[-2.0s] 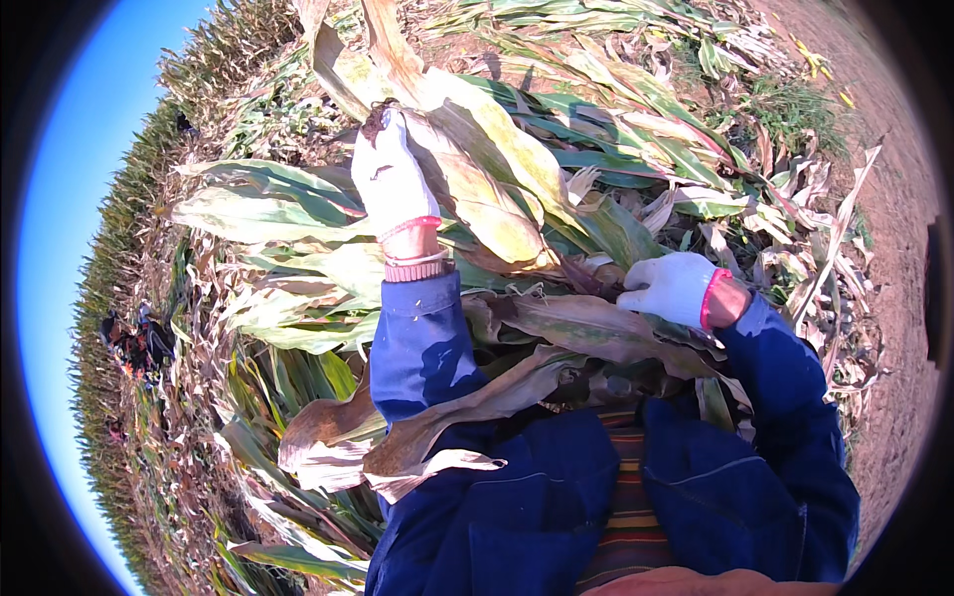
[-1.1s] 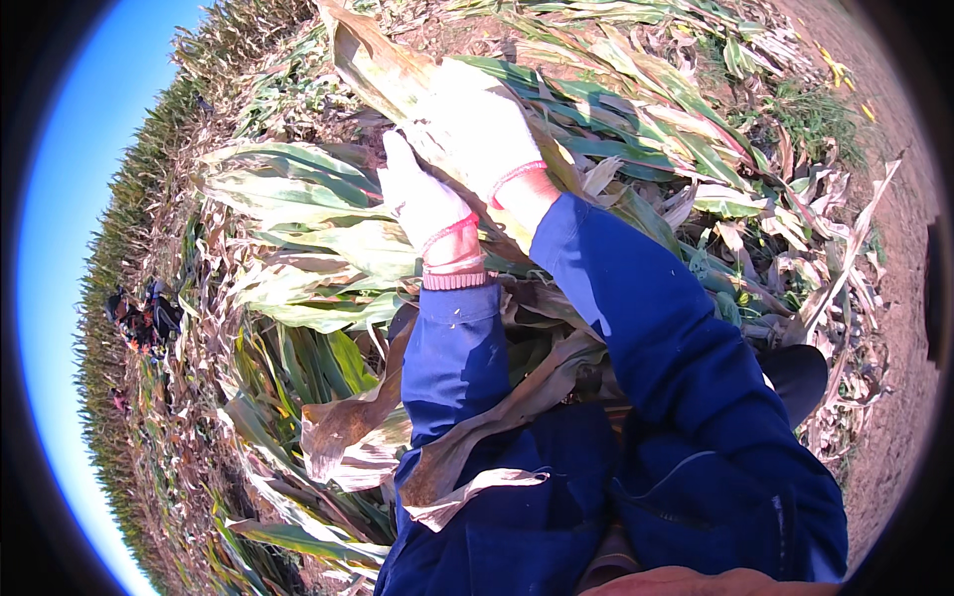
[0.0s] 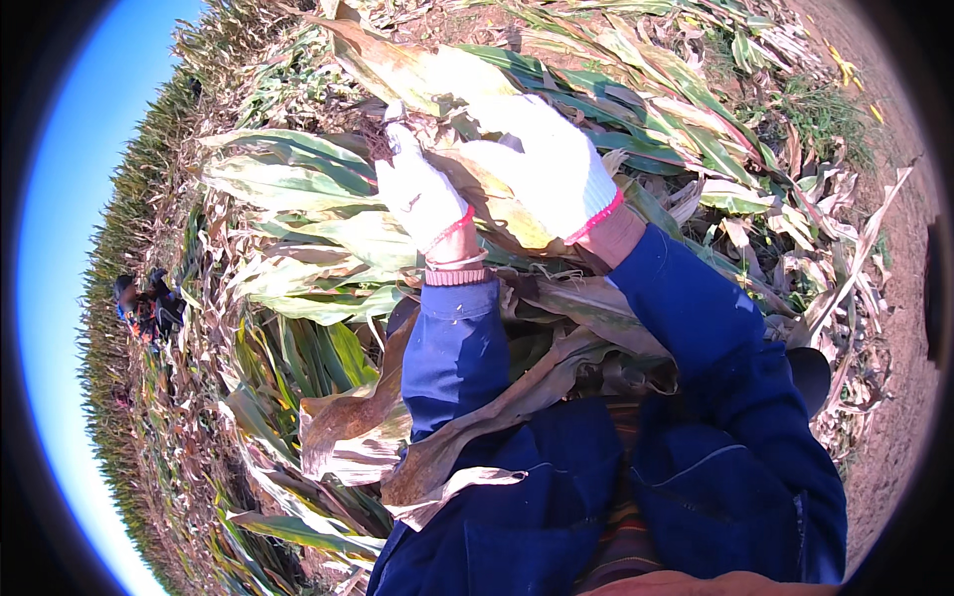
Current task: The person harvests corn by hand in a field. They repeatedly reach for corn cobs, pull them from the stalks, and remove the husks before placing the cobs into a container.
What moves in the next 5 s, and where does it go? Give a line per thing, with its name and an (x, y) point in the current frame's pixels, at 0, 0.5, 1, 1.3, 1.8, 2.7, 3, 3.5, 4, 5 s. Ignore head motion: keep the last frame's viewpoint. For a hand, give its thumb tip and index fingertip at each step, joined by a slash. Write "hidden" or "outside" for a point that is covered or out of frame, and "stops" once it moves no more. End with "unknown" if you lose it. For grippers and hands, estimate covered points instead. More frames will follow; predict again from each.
large yellow corn ear: (480, 188) (480, 187) (483, 196) (484, 204) (539, 203) (558, 218) (557, 212) (567, 212) (572, 227) (579, 235)
corn stalk with broad yellowing leaves: (626, 216) (623, 208) (624, 207) (588, 196) (640, 190) (660, 220) (630, 175) (616, 153) (627, 182) (672, 246)
left hand: (405, 146)/(389, 125) (444, 166)/(393, 148) (447, 194)/(409, 176) (440, 199)/(421, 182) (516, 211)/(515, 207) (544, 223)/(549, 231) (581, 246)/(581, 240) (591, 262)/(583, 239) (594, 265)/(579, 248) (599, 255)/(584, 237)
right hand: (477, 158)/(471, 121) (431, 141)/(440, 130) (412, 159)/(425, 115) (419, 150)/(424, 148) (565, 225)/(574, 210) (702, 316)/(711, 321) (612, 224)/(608, 212) (520, 164)/(514, 181) (619, 225)/(636, 231) (655, 298)/(672, 250)

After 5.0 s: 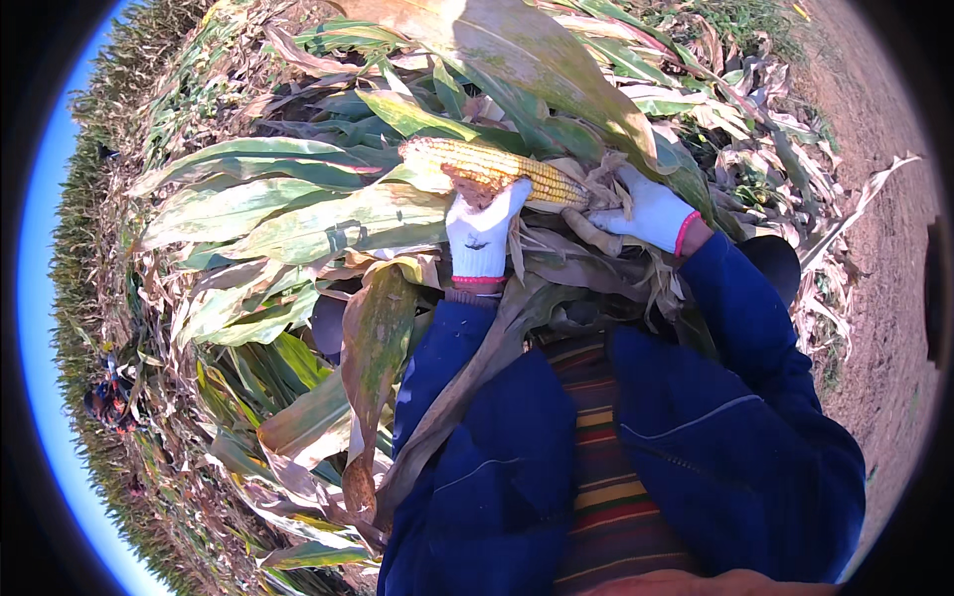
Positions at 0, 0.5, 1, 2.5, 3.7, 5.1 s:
large yellow corn ear: (495, 171) (444, 167) (570, 138) (624, 219) (740, 12) hidden
corn stalk with broad yellowing leaves: (604, 164) (568, 179) (570, 166) (568, 138) (565, 149) (529, 170)
left hand: (522, 188)/(503, 172) (462, 177)/(460, 159) (583, 173)/(543, 132) (553, 158)/(551, 151) (519, 131)/(514, 118) (547, 159)/(534, 168)
right hand: (595, 223)/(606, 168) (525, 224)/(536, 191) (533, 186)/(541, 179) (627, 262)/(639, 245) (758, 16)/(760, 32) (565, 195)/(564, 196)

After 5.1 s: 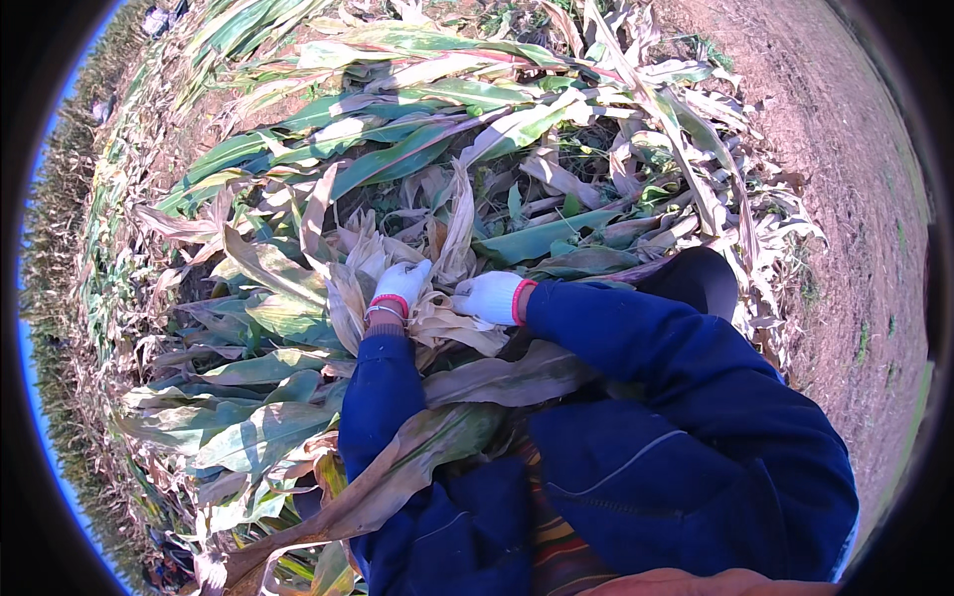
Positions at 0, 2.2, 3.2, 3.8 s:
small yellow corn ear: hidden hidden (265, 430) (305, 407)
corn stalk with broad yellowing leaves: (410, 291) (354, 325) stops
reddish corn stalk with green leaves: hidden (389, 372) (352, 409) (394, 397)
left hand: (424, 263)/(418, 272) (388, 403)/(395, 388) (209, 448)/(209, 440) (243, 442)/(246, 438)
right hand: (452, 308)/(456, 300) (473, 318)/(482, 309) (520, 328)/(524, 312) (572, 289)/(575, 279)

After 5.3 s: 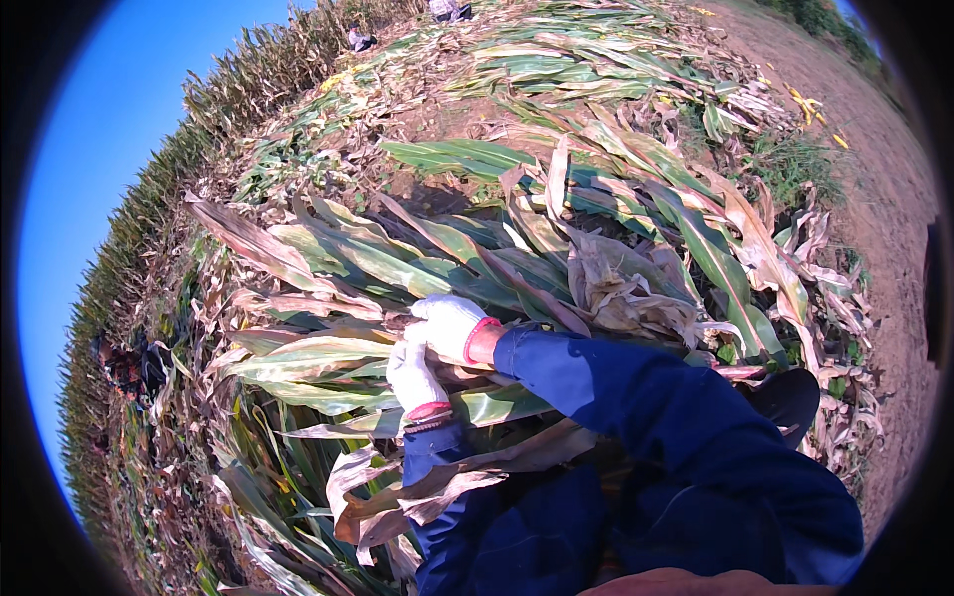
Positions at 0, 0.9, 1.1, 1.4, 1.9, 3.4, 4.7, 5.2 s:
small yellow corn ear: (455, 337) (480, 337) (475, 325) (494, 331) (500, 335) (616, 249) hidden hidden
reddish corn stalk with green leaves: (514, 387) (541, 368) (543, 367) (548, 373) (551, 374) (564, 372) (582, 366) (592, 350)
left hand: (416, 336)/(422, 333) (409, 325)/(414, 332) (421, 322)/(421, 323) (437, 325)/(438, 321) (455, 331)/(454, 315) (457, 333)/(462, 326) (428, 325)/(432, 312) (427, 372)/(433, 365)
right hand: (412, 329)/(419, 320) (545, 260)/(537, 264) (599, 284)/(594, 295) (596, 345)/(596, 343) (575, 339)/(569, 310) (631, 262)/(627, 277) (696, 329)/(693, 312) (640, 381)/(637, 337)

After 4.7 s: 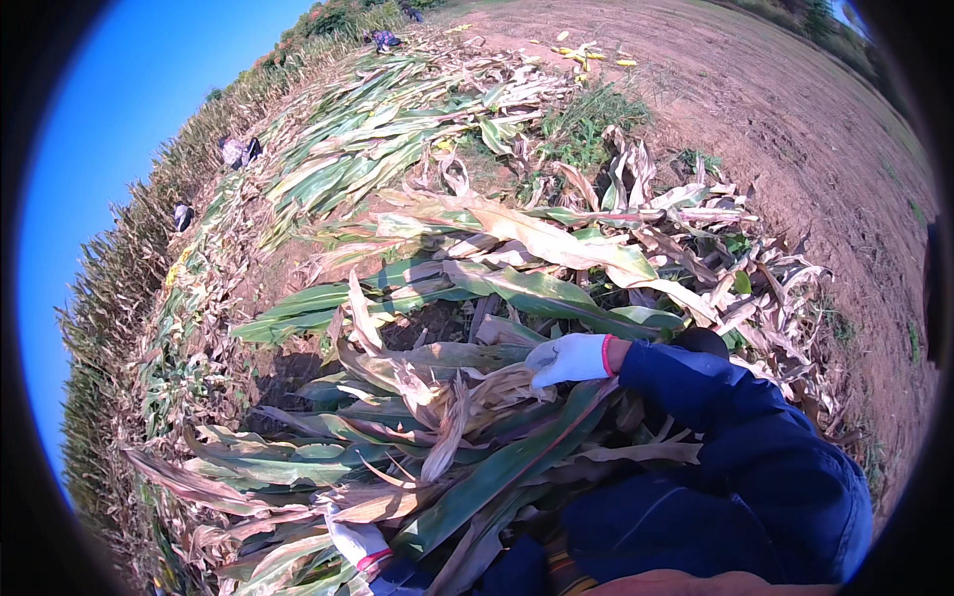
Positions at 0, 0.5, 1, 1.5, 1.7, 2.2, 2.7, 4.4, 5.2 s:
reddish corn stalk with green leaves: (477, 462) (468, 453) (444, 414) (484, 421) (492, 416) (493, 420) (489, 418) hidden hidden
corn stalk with long green leaves: (432, 286) (432, 286) (432, 286) (432, 286) (432, 286) (432, 286) (428, 285) (330, 543) (331, 534)
left hand: (331, 508)/(329, 494) (348, 551)/(351, 541) (479, 470)/(484, 452) (449, 398)/(443, 394) (448, 396)/(442, 394) (450, 398)/(444, 395) (452, 399)/(445, 392) (327, 557)/(323, 538) (327, 563)/(323, 540)
right hand: (539, 388)/(534, 366) (530, 448)/(501, 416) (508, 401)/(502, 382) (518, 425)/(512, 399) (496, 374)/(496, 360) (528, 306)/(535, 301) (542, 291)/(551, 282) (587, 315)/(591, 304) (593, 321)/(596, 310)

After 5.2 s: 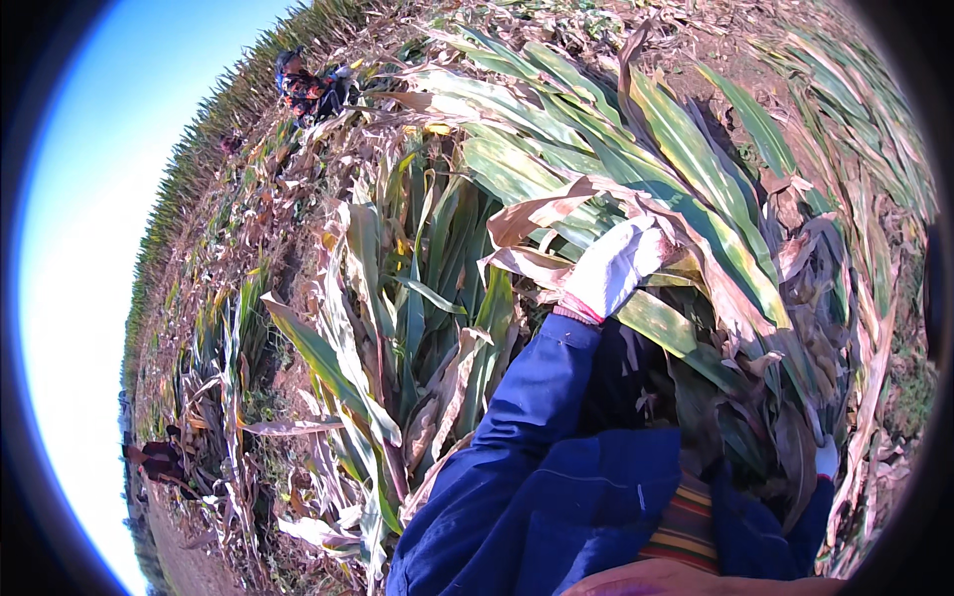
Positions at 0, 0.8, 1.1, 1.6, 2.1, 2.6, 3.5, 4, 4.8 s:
corn stalk with long green leaves: (693, 238) (710, 241) (714, 242) (718, 241) (722, 239) (716, 239) (716, 249) (723, 248) (726, 264)
left hand: (625, 230)/(648, 219) (624, 226)/(648, 219) (623, 228)/(646, 221) (620, 229)/(644, 219) (623, 229)/(647, 218) (623, 226)/(646, 220) (674, 231)/(675, 235) (705, 227)/(666, 233) (690, 219)/(681, 229)

